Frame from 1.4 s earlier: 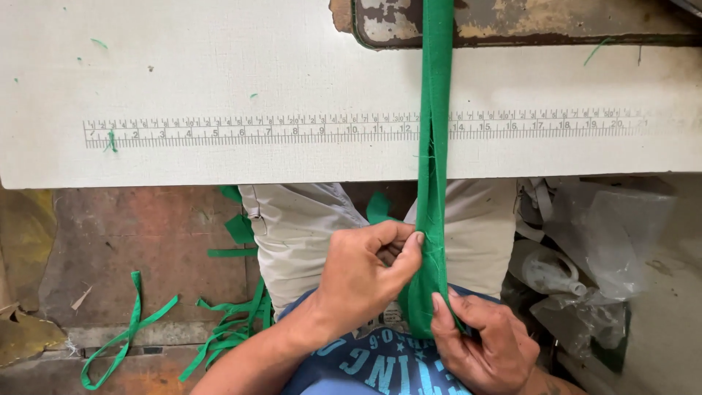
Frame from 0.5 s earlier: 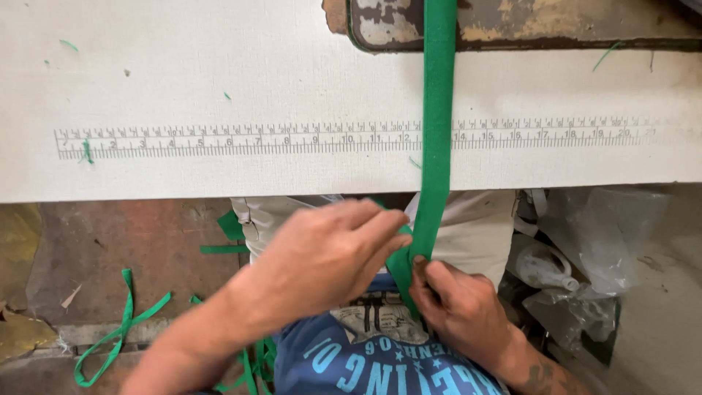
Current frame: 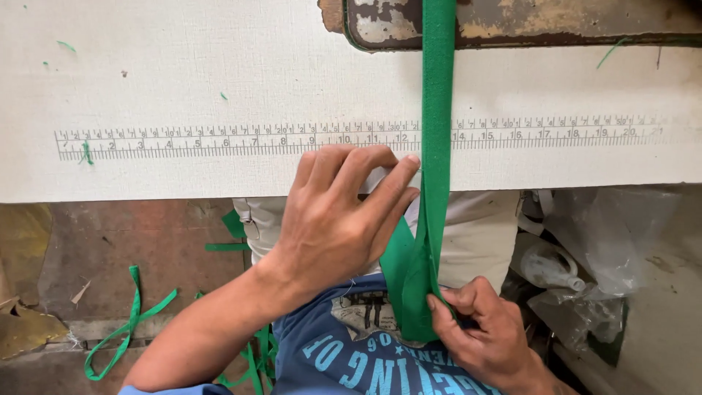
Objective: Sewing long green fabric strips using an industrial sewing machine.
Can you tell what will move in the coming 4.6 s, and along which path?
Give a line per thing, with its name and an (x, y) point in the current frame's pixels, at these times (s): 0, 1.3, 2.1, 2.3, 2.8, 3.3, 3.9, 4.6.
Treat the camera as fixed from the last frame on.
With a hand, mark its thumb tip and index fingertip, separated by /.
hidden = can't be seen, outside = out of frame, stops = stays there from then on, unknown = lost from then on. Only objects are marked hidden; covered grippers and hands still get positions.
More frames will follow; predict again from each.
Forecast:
long green fabric strip: (435, 181) (433, 184) (436, 184) (437, 182) (436, 175) (446, 97) (447, 63) (455, 88)
left hand: (416, 187)/(413, 159) (425, 178)/(423, 187) (401, 218)/(423, 197) (406, 218)/(421, 199) (411, 184)/(435, 138) (411, 194)/(441, 141) (406, 110)/(442, 54) (424, 64)/outside
right hand: (435, 306)/(465, 321) (428, 307)/(451, 317) (432, 328)/(449, 322) (425, 321)/(440, 316) (420, 300)/(426, 297) (433, 173)/(442, 90) (446, 112)/(447, 19) (390, 205)/(441, 170)

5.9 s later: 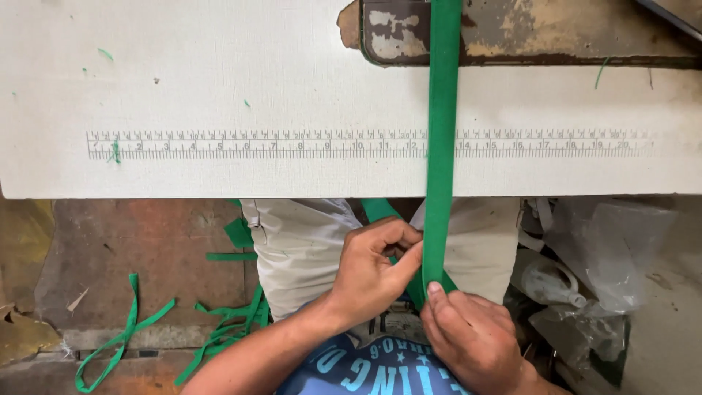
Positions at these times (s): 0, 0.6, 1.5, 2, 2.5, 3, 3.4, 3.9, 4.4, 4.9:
long green fabric strip: (440, 176) (445, 164) (450, 72) (451, 8) (443, 92) (437, 150) (439, 147) (440, 145) (451, 104) (451, 77)
left hand: (430, 239)/(420, 254) (427, 199)/(452, 138) (420, 130)/(448, 71) (428, 93)/(454, 38) (386, 209)/(397, 205) (423, 231)/(425, 233) (429, 239)/(418, 252) (415, 227)/(422, 214) (427, 185)/(457, 133) (415, 143)/(448, 100)
right hand: (422, 301)/(431, 295) (437, 303)/(448, 269) (447, 112)/(449, 26) (455, 158)/(486, 114) unknown

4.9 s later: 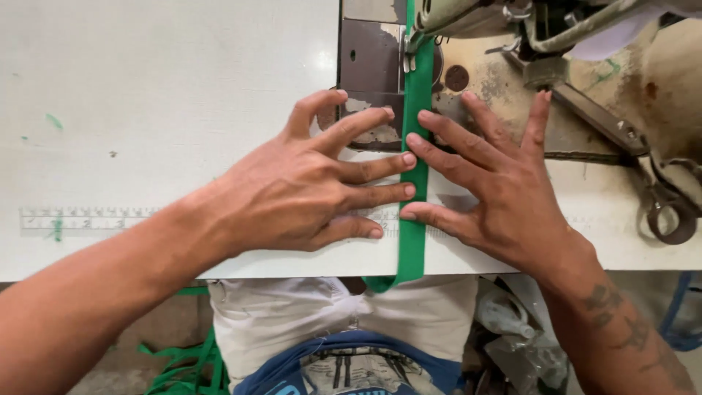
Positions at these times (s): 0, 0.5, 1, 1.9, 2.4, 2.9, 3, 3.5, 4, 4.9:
long green fabric strip: (416, 170) (413, 160) (403, 220) (403, 237) (403, 229) (416, 204) (416, 193) (411, 181) (412, 155) hidden
left hand: (382, 235)/(413, 192) (387, 192)/(415, 139) (344, 298)/(354, 289) (393, 320)/(395, 330) (386, 322)/(371, 334) (400, 275)/(422, 225) (394, 278)/(416, 226) (384, 282)/(411, 224) (383, 208)/(408, 162) (382, 189)/(383, 158)
right hand: (407, 215)/(410, 139) (427, 264)/(446, 236) (398, 345)/(415, 371) (397, 374)/(406, 365) (391, 368)/(395, 354) unknown

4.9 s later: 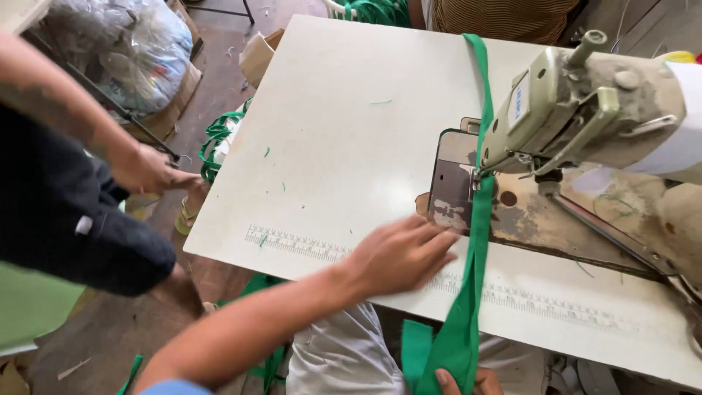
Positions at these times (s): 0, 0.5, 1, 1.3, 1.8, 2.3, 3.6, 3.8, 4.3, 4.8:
long green fabric strip: hidden hidden (501, 350) (470, 303) (478, 306) (480, 307) (487, 279) (487, 266) (489, 253) (477, 304)
left hand: (456, 258)/(458, 239) (441, 348)/(456, 342) (475, 369)/(485, 360) (437, 366)/(441, 388) (465, 373)/(465, 378) (472, 378)/(462, 389) (458, 314)/(483, 285) (461, 289)/(485, 264) (470, 252)/(489, 225) (445, 286)/(456, 270)

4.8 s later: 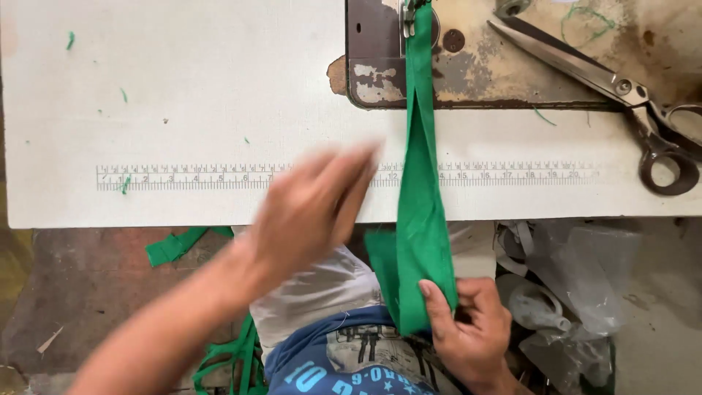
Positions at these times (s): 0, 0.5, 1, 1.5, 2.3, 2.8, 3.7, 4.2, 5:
long green fabric strip: (420, 181) (419, 193) (421, 189) (423, 190) (423, 168) (422, 127) (423, 178) (423, 193) (422, 186)
left hand: (371, 175)/(381, 150) (404, 252)/(405, 270) (416, 254)/(413, 259) (415, 261)/(408, 270) (403, 212)/(428, 169) (393, 161)/(419, 120) (372, 215)/(374, 218) (414, 252)/(418, 258) (405, 228)/(399, 217)
right hand: (426, 290)/(448, 299) (420, 298)/(436, 304) (420, 299)/(436, 302) (419, 300)/(423, 300) (414, 209)/(429, 124) (420, 174)/(420, 87) (423, 292)/(452, 311) (415, 299)/(435, 300) (413, 294)/(435, 316)

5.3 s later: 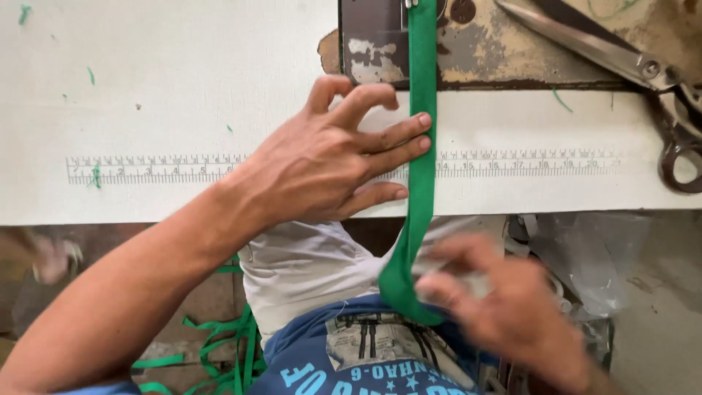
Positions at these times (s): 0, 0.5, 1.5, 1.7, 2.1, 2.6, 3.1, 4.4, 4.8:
long green fabric strip: (421, 165) (422, 122) (423, 68) (420, 99) (416, 155) (419, 154) (417, 152) (426, 115) (421, 132)
left hand: (407, 200)/(430, 139) (393, 196)/(419, 145) (400, 121)/(409, 70) (370, 222)/(377, 223) (402, 246)/(409, 250) (413, 258)/(412, 262) (400, 181)/(424, 127) (399, 108)/(423, 55) (396, 213)/(405, 161)
right hand: (423, 285)/(423, 261) (418, 183)/(418, 97) (397, 240)/(437, 219) unknown

